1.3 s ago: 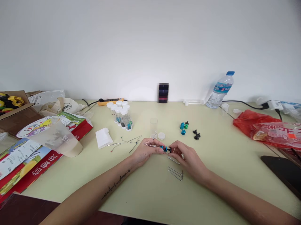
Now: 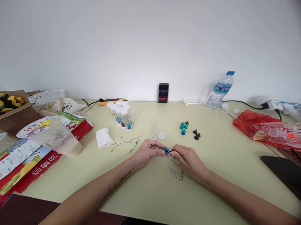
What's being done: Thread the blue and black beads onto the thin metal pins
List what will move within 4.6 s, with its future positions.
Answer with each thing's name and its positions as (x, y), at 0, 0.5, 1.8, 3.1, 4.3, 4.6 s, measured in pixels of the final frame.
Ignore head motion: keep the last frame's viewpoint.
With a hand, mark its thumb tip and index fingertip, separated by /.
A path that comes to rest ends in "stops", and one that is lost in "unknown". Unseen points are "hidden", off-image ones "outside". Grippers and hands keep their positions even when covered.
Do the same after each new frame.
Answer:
right hand: (172, 151)/(175, 158) (172, 151)/(173, 153) (171, 152)/(172, 154) (171, 151)/(175, 160) (176, 149)/(170, 152) (175, 150)/(171, 156)

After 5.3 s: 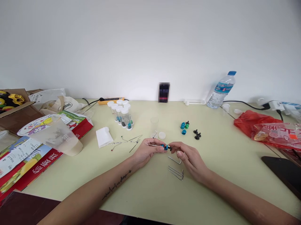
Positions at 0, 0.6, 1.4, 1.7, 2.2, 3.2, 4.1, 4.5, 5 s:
left hand: (164, 149)/(164, 145) (162, 145)/(163, 141) (163, 147)/(163, 143) (164, 147)/(164, 143) (164, 148)/(164, 144) (163, 147)/(163, 143) (163, 147)/(163, 143) (165, 149)/(165, 145) (168, 154)/(167, 149)
right hand: (178, 150)/(169, 148) (175, 152)/(167, 152) (177, 150)/(168, 146) (176, 155)/(168, 156) (180, 151)/(168, 145) (178, 151)/(168, 151) (179, 152)/(171, 155) stops

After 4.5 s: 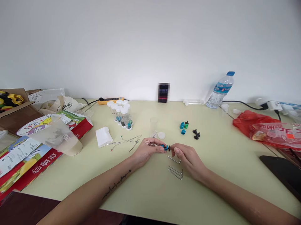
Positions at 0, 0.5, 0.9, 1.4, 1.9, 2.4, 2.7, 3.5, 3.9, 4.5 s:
right hand: (175, 148)/(172, 156) (172, 150)/(171, 156) (172, 150)/(171, 155) (171, 151)/(170, 146) (171, 150)/(170, 142) (174, 146)/(171, 154) (172, 148)/(170, 145) (170, 149)/(170, 140) (171, 148)/(170, 148) (170, 148)/(170, 148)

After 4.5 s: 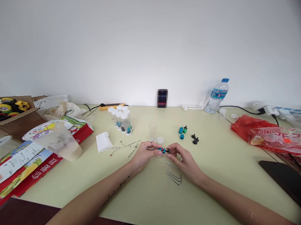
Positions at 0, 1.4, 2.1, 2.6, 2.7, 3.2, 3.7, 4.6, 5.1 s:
right hand: (168, 153)/(168, 153) (169, 152)/(169, 155) (168, 153)/(169, 154) (169, 151)/(171, 160) (168, 153)/(170, 156) (170, 151)/(171, 160) (169, 152)/(170, 158) (172, 149)/(172, 162) (171, 150)/(171, 159)

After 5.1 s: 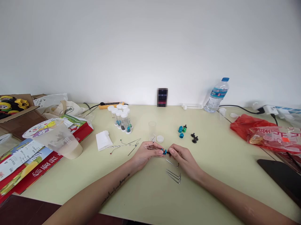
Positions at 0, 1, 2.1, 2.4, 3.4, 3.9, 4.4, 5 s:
right hand: (170, 148)/(170, 157) (170, 148)/(172, 159) (170, 149)/(167, 148) (170, 150)/(171, 157) (168, 153)/(170, 154) (169, 150)/(172, 161) (170, 149)/(173, 162) (168, 152)/(170, 152)

